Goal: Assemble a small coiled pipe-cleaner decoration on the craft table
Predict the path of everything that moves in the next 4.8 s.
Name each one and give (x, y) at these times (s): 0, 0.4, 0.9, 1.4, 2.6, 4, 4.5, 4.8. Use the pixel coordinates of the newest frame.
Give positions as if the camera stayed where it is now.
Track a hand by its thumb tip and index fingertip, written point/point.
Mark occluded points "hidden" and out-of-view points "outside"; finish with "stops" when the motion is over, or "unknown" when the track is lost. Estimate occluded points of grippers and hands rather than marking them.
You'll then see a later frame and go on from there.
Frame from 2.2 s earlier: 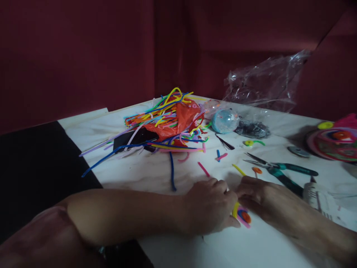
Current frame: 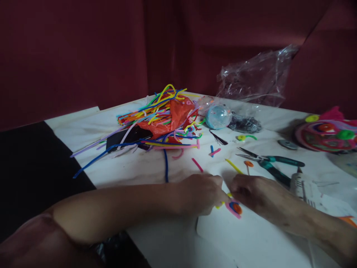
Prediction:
short yellow pipe cleaner: (223, 202) (225, 204) (227, 212) hidden (224, 203) (235, 201) (229, 206) (232, 216)
left hand: (214, 203)/(220, 207) (224, 208)/(224, 204) (230, 209)/(224, 204) (230, 217)/(225, 205) (226, 213)/(225, 205) (239, 220)/(228, 202) (241, 223)/(230, 197) (241, 213)/(231, 197)
right hand: (240, 194)/(237, 199) (241, 195)/(238, 200) (242, 194)/(241, 201) (242, 195)/(239, 201) (242, 195)/(241, 202) (248, 189)/(240, 195) (247, 213)/(238, 208) unknown

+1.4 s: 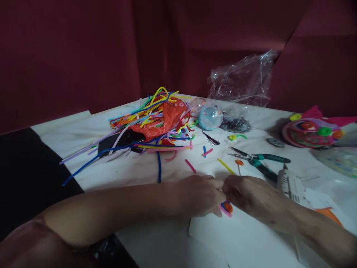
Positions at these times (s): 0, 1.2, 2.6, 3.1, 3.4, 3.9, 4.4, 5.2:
short yellow pipe cleaner: hidden (217, 203) (228, 200) (221, 205) (225, 215) (222, 209) (223, 206) (220, 215)
left hand: (223, 216)/(218, 205) (218, 213)/(218, 205) (231, 219)/(221, 202) (233, 222)/(223, 196) (233, 212)/(223, 196) (223, 209)/(227, 203) (232, 218)/(222, 207) (221, 210)/(212, 206)
right hand: (234, 194)/(232, 200) (234, 194)/(233, 201) (239, 188)/(232, 194) (238, 211)/(230, 207) unknown

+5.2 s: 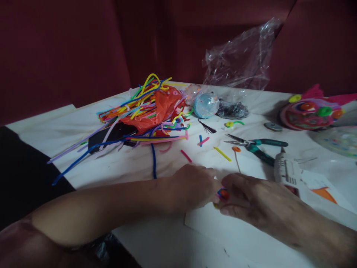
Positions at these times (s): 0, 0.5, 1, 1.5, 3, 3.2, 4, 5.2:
short yellow pipe cleaner: (216, 203) (216, 193) (216, 192) (220, 197) (226, 203) (225, 203) (218, 203) (216, 202)
left hand: (216, 198)/(208, 195) (215, 198)/(210, 193) (220, 201)/(214, 192) (217, 192)/(213, 192) (220, 197)/(214, 192) (218, 194)/(214, 191) (218, 198)/(221, 194) (214, 198)/(213, 200)
right hand: (225, 202)/(228, 193) (221, 198)/(227, 191) (228, 196)/(230, 193) unknown

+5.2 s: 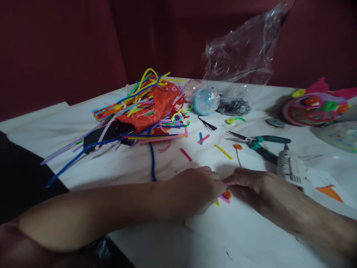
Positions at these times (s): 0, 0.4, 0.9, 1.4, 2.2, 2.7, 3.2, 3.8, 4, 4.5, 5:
short yellow pipe cleaner: (218, 202) (218, 202) (222, 203) (226, 202) (227, 202) (225, 200) (222, 198) (219, 200) (218, 199) (218, 194) (218, 198)
left hand: (215, 198)/(214, 200) (217, 197)/(215, 199) (222, 197)/(221, 196) (224, 196)/(220, 196) (223, 198)/(219, 193) (222, 196)/(219, 191) (218, 194)/(219, 194) (219, 194)/(221, 195) (219, 197)/(220, 195) (223, 202)/(216, 190) (217, 195)/(219, 196)
right hand: (231, 186)/(222, 191) (233, 182)/(226, 189) (240, 184)/(232, 190) (240, 184)/(229, 189) unknown

